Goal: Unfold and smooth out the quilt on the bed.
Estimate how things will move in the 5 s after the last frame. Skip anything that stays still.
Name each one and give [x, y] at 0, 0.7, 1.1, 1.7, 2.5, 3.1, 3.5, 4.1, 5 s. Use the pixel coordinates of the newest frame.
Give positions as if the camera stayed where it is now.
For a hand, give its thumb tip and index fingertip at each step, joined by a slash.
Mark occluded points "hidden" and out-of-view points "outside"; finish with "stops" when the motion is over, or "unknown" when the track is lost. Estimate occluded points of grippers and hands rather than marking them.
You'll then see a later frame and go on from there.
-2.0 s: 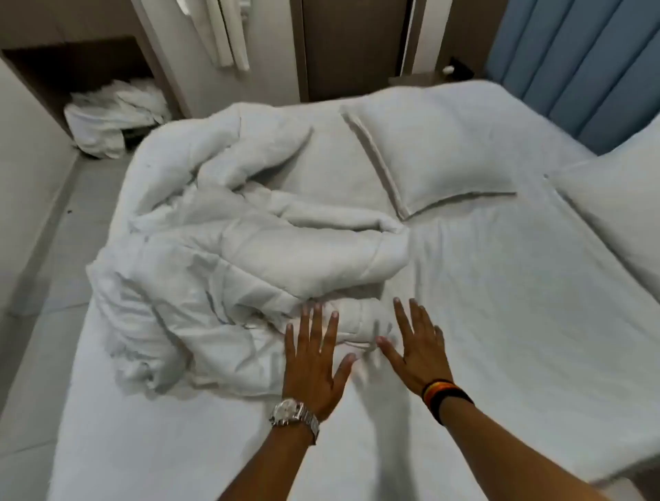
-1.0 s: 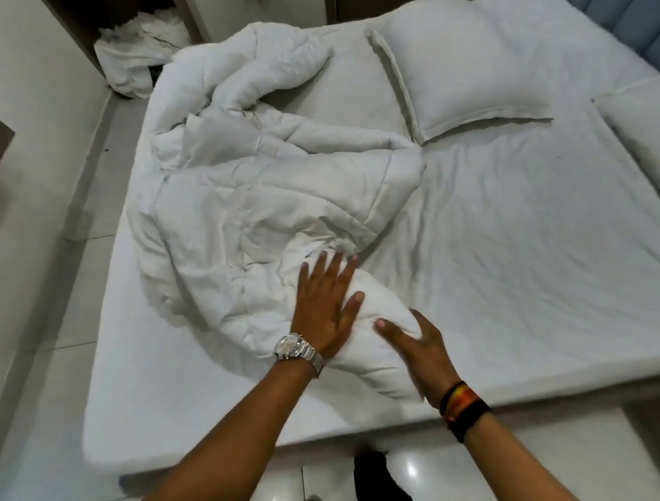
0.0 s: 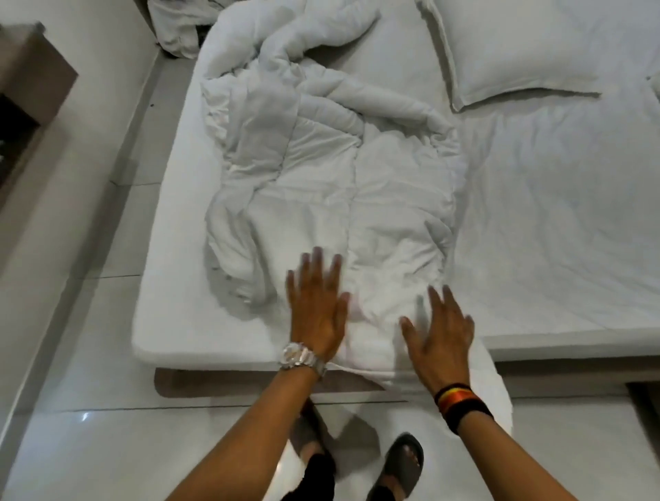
white quilt: [335, 191] [295, 184] [289, 246] [245, 271] [288, 263] [342, 262] [368, 277] [330, 226] [295, 188]
left hand: [345, 289]/[332, 254] [257, 249]/[236, 231] [192, 329]/[166, 320] [154, 375]/[123, 341] [330, 373]/[321, 338] [351, 368]/[330, 334] [379, 367]/[359, 331] [269, 315]/[262, 292] [204, 218]/[186, 213]
right hand: [403, 319]/[431, 290] [270, 258]/[290, 222] [248, 312]/[269, 272] [213, 346]/[241, 303] [390, 373]/[446, 349] [405, 388]/[416, 366] [478, 391]/[492, 374] [309, 299]/[319, 265] [244, 245]/[260, 220]

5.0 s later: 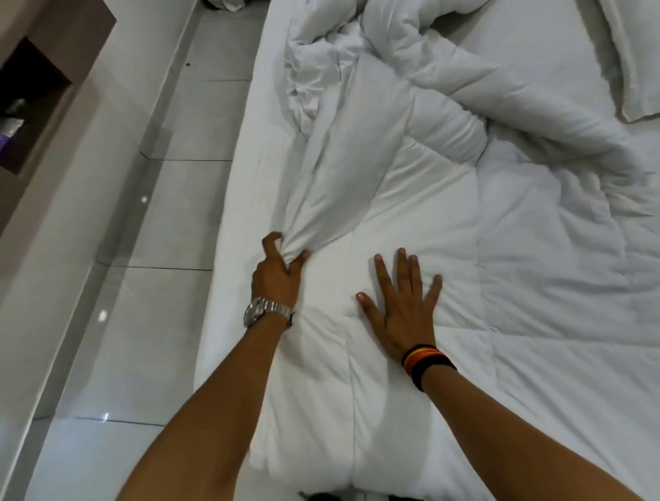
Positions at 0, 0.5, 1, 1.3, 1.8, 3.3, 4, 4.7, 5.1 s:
white quilt: [454, 227] [408, 223] [394, 171] [372, 122] [368, 75] outside outside outside outside
left hand: [306, 248]/[278, 236] [303, 225]/[266, 201] [338, 123]/[304, 109] [286, 130]/[279, 118] [317, 18]/[280, 28] outside outside outside outside
right hand: [364, 295]/[382, 259] [315, 280]/[347, 256] [323, 176]/[356, 162] [293, 165]/[325, 160] [301, 75]/[337, 73] outside outside outside outside

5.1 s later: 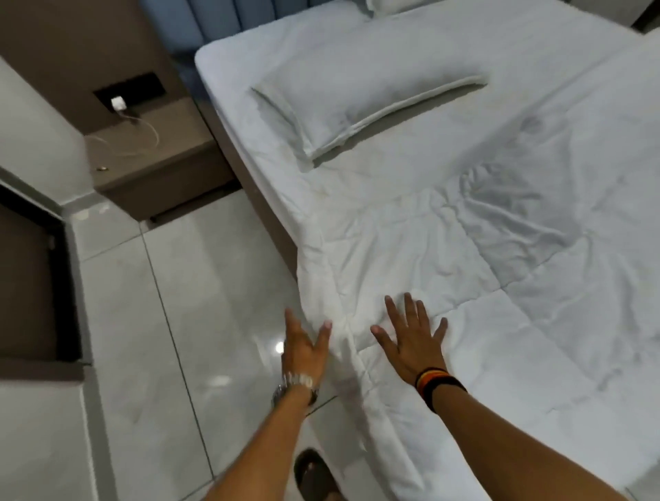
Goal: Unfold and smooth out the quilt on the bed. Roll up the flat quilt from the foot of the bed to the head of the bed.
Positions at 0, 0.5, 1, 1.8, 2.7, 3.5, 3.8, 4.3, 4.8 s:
white quilt: [505, 279] [523, 263] [510, 273] [460, 318] [424, 337] [489, 311] [581, 231] [576, 219] [564, 227]
left hand: [332, 320]/[285, 306] [356, 234]/[337, 197] [300, 291]/[281, 267] [283, 295]/[271, 273] [329, 315]/[343, 320] [294, 287]/[298, 287] [404, 186]/[376, 194] [425, 224]/[385, 202] [425, 240]/[378, 219]
right hand: [378, 327]/[391, 297] [387, 281]/[410, 267] [384, 374]/[418, 360] outside [417, 440]/[405, 441] [442, 498]/outside [601, 369]/[642, 411] [542, 348]/[611, 399] [542, 366]/[608, 433]

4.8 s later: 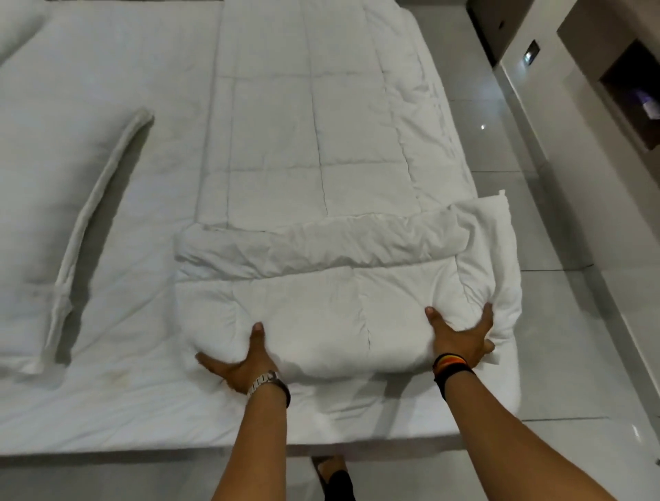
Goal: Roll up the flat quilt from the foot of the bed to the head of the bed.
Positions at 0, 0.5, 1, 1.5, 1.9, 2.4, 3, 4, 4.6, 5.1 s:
white quilt: [335, 207] [367, 333] [346, 264] [312, 171] [310, 165] [317, 185] [352, 375] [340, 242] [337, 251] [345, 269]
left hand: [263, 320]/[202, 348] [237, 495]/[156, 498] [176, 367]/[60, 382] [262, 248]/[250, 227] [213, 273]/[178, 282] [245, 244]/[184, 258] [219, 480]/[121, 487] [277, 232]/[261, 215] [275, 264]/[256, 242] [249, 345]/[193, 365]
right hand: [424, 309]/[484, 304] [483, 480]/[544, 460] [482, 304]/[562, 279] [379, 251]/[405, 230] [398, 258]/[448, 257] [395, 238]/[442, 228] [482, 444]/[540, 420] [397, 220]/[423, 202] [403, 268]/[431, 240] [451, 333]/[519, 330]

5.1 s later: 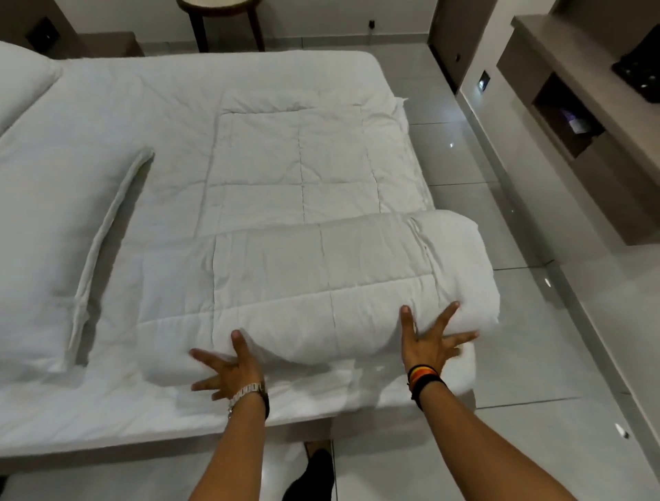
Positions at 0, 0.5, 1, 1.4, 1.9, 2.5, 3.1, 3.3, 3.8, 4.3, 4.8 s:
white quilt: [315, 263] [302, 233] [317, 289] [329, 417] [315, 272] [314, 238] [319, 233] [313, 234] [306, 228] [325, 385] [331, 280]
left hand: [241, 327]/[196, 348] [257, 271]/[195, 286] [247, 350]/[190, 336] [219, 459]/[132, 441] [254, 251]/[230, 225] [294, 225]/[284, 207] [253, 279]/[204, 288] [254, 254]/[199, 286] [254, 254]/[201, 250] [213, 406]/[150, 381] [269, 265]/[241, 229]
right hand: [400, 307]/[454, 302] [373, 247]/[421, 235] [406, 328]/[445, 302] [448, 394]/[498, 358] [352, 270]/[371, 237] [354, 234]/[368, 214] [387, 272]/[433, 261] [382, 249]/[444, 254] [382, 239]/[426, 227] [454, 361]/[506, 339] [378, 266]/[400, 219]

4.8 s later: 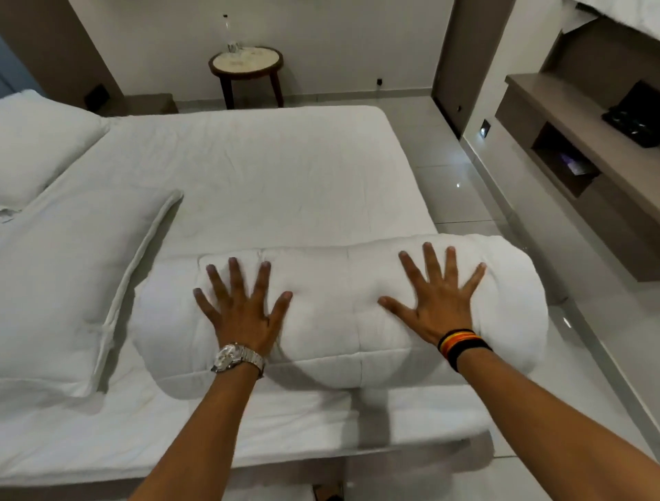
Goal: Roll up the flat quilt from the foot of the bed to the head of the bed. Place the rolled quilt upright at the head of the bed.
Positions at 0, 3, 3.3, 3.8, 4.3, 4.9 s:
white quilt: [340, 310] hidden hidden outside outside outside

